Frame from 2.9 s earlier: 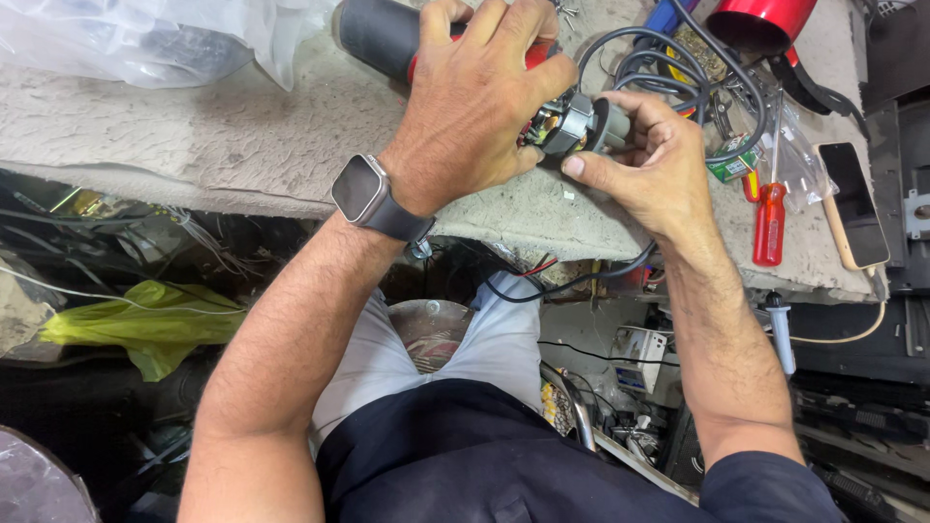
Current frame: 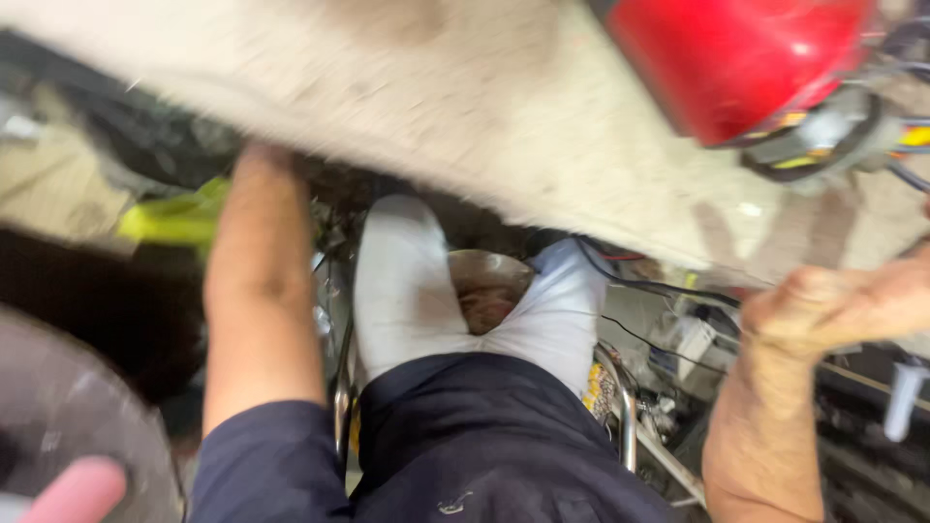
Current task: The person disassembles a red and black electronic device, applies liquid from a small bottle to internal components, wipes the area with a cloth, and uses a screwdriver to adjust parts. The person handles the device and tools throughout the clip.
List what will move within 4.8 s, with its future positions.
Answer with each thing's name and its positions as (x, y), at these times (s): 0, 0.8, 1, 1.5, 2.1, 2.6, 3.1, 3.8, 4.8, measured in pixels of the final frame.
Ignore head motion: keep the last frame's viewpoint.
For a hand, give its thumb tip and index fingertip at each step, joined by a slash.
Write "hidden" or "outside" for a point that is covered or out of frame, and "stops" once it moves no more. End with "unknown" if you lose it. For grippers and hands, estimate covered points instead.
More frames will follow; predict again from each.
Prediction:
red and black hair dryer: (734, 58) (734, 58) (734, 58) (734, 58) (734, 58) (734, 58) (734, 58) (734, 58) (745, 25)
small Epson squeeze bottle: hidden hidden (363, 223) (541, 407) (570, 313) (651, 356) (914, 435) (896, 173) (928, 186)
small clear bottle cap: hidden hidden hidden (527, 380) (626, 335) (736, 343) hidden hidden hidden
left hand: outside/(288, 11) (204, 17)/outside (321, 219)/(303, 196) (554, 418)/(596, 373) (682, 399)/(688, 276) (747, 374)/(761, 326) outside (715, 279)/(733, 197) (822, 140)/(803, 107)
right hand: (803, 279)/outside (795, 300)/outside (529, 364)/(624, 318) (528, 446)/(506, 415) (526, 325)/(546, 298) (593, 347)/(640, 326) (912, 437)/(894, 386) (753, 213)/(903, 112) (882, 155)/(927, 115)

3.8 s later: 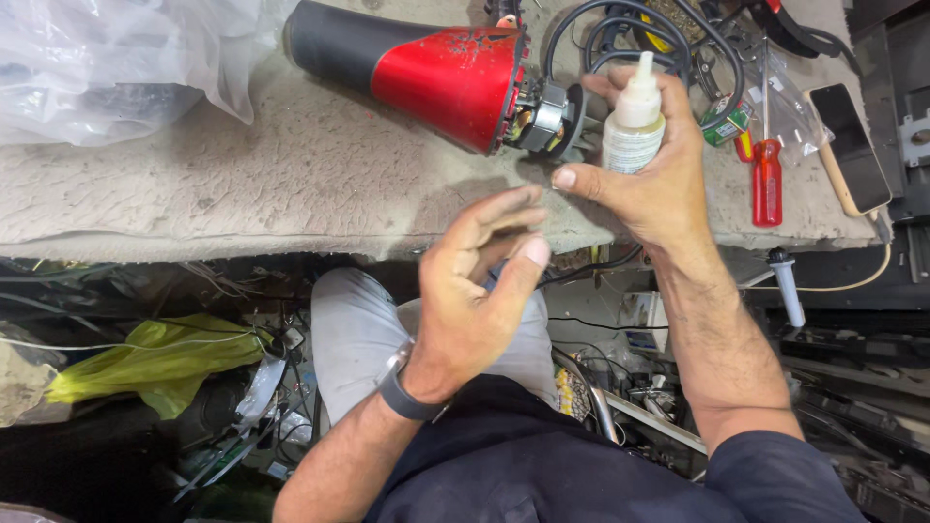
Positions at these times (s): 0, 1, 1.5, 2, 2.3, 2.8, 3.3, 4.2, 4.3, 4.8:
red and black hair dryer: (448, 83) (458, 77) (445, 91) (460, 104) (466, 119) (441, 108) outside outside (338, 465) (405, 371)
small Epson squeeze bottle: (634, 131) (654, 133) (655, 131) (664, 177) (670, 195) (773, 90) (630, 135) (636, 279) (611, 329) (623, 353)
left hand: (539, 243)/(530, 182) (556, 127)/(551, 109) (567, 120)/(559, 112) (571, 171)/(570, 128) (580, 202)/(573, 144) (577, 212)/(561, 146) outside/(432, 484) outside outside/(425, 480) (473, 429)/(476, 393)
right hand: (563, 189)/(620, 91) (610, 124)/(637, 89) (629, 116)/(618, 107) (595, 201)/(628, 142) (599, 233)/(623, 178) (734, 164)/(741, 84) (625, 181)/(613, 124) (610, 320)/(640, 245) (585, 353)/(606, 288) (606, 383)/(623, 332)

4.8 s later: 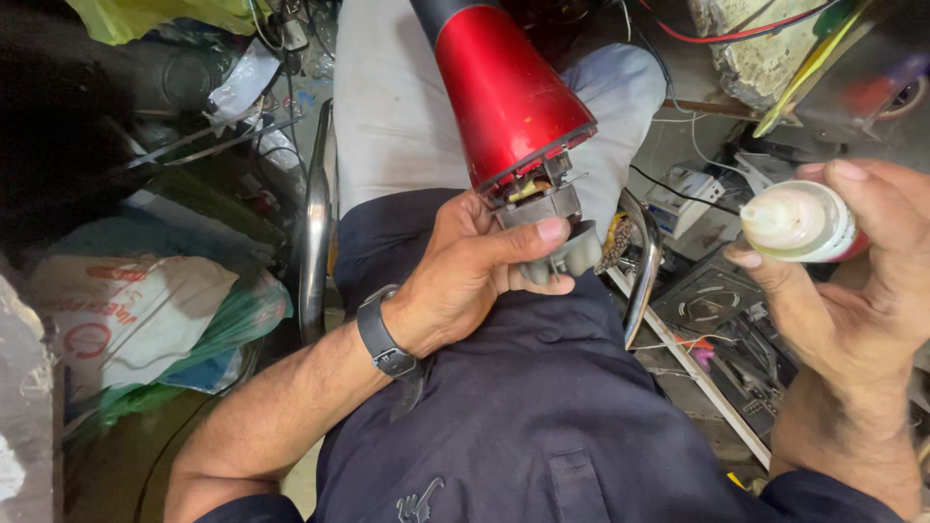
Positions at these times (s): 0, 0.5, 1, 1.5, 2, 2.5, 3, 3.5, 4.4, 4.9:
red and black hair dryer: (511, 99) (546, 82) (606, 74) (615, 72) (614, 78) (620, 75) (614, 78) (614, 74) (609, 72) (601, 75)
small Epson squeeze bottle: (802, 222) (781, 187) (789, 190) (799, 184) (791, 184) (798, 183) (797, 180) (797, 177) (788, 176) (788, 180)
left hand: (555, 229)/(562, 187) (558, 227)/(579, 163) (616, 228)/(646, 176) (635, 223)/(663, 174) (632, 229)/(660, 185) (637, 228)/(668, 177) (631, 227)/(661, 180) (632, 226)/(660, 181) (629, 225)/(651, 174) (628, 225)/(647, 170)
right hand: (735, 248)/(837, 194) (734, 210)/(821, 143) (789, 198)/(837, 149) (821, 204)/(849, 149) (831, 196)/(839, 140) (821, 206)/(845, 144) (825, 199)/(851, 139) (818, 199)/(846, 140) (840, 195)/(832, 130) (825, 189)/(833, 133)

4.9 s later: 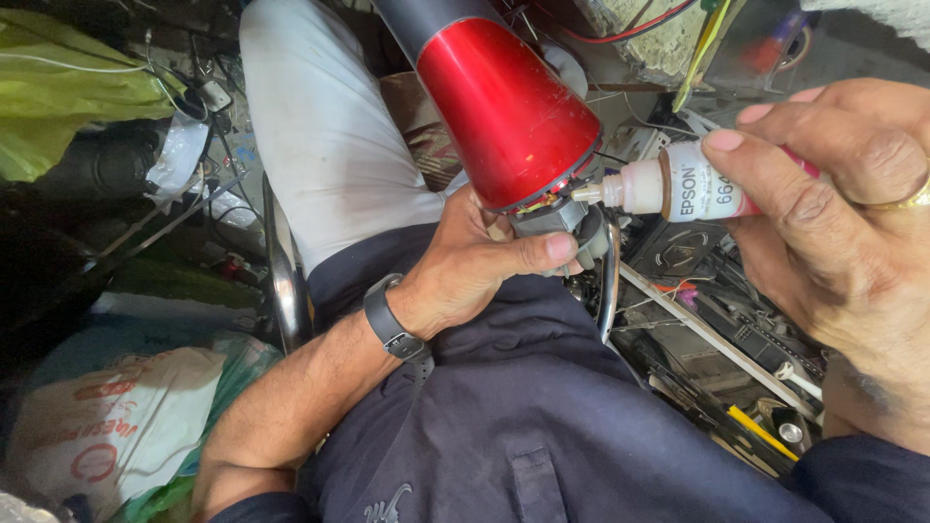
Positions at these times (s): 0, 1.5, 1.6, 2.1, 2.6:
red and black hair dryer: (506, 113) (459, 88) (462, 93) (430, 101) (402, 98)
left hand: (563, 246)/(571, 186) (542, 195)/(550, 148) (543, 199)/(547, 149) (520, 205)/(526, 159) (497, 204)/(506, 152)

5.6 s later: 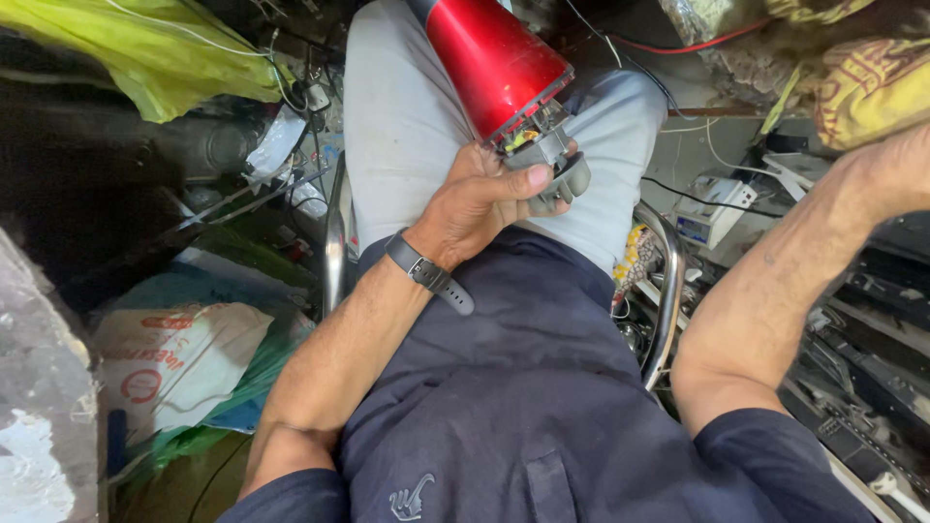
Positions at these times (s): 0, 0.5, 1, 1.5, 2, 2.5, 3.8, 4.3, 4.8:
red and black hair dryer: (497, 61) (512, 74) (524, 85) (519, 93) (503, 95) (481, 94) (472, 102) (467, 75) (484, 79)
yellow cloth with red pattern: (875, 90) (638, 210) (619, 125) (626, 130) (636, 130) (632, 157) (636, 156) (621, 166) (648, 145)
left hand: (544, 173)/(560, 132) (559, 180)/(564, 131) (565, 187)/(569, 147) (564, 193)/(564, 143) (553, 193)/(550, 142) (528, 195)/(531, 159) (518, 195)/(518, 149) (534, 180)/(532, 131) (539, 188)/(541, 139)
right hand: (889, 30)/(913, 23) (704, 193)/(728, 179) (577, 160)/(579, 143) (577, 151)/(583, 146) (558, 142)/(568, 136) (522, 192)/(537, 149) (526, 184)/(541, 163) (628, 168)/(630, 165) (548, 171)/(568, 157)

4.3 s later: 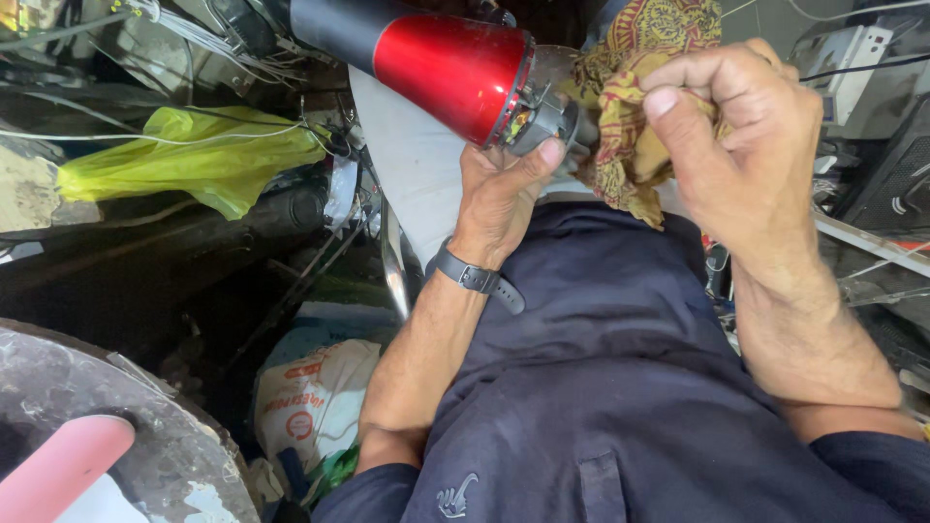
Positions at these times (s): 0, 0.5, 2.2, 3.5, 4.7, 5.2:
red and black hair dryer: (453, 73) (470, 70) (464, 61) (480, 54) (526, 55) (525, 53)
yellow cloth with red pattern: (642, 102) (666, 66) (642, 102) (645, 94) stops
left hand: (557, 149)/(540, 98) (564, 156)/(553, 101) (543, 159)/(534, 99) (557, 146)/(548, 96) (581, 142)/(558, 90) (585, 134)/(555, 83)
right hand: (650, 101)/(653, 96) (562, 138)/(578, 116) unknown

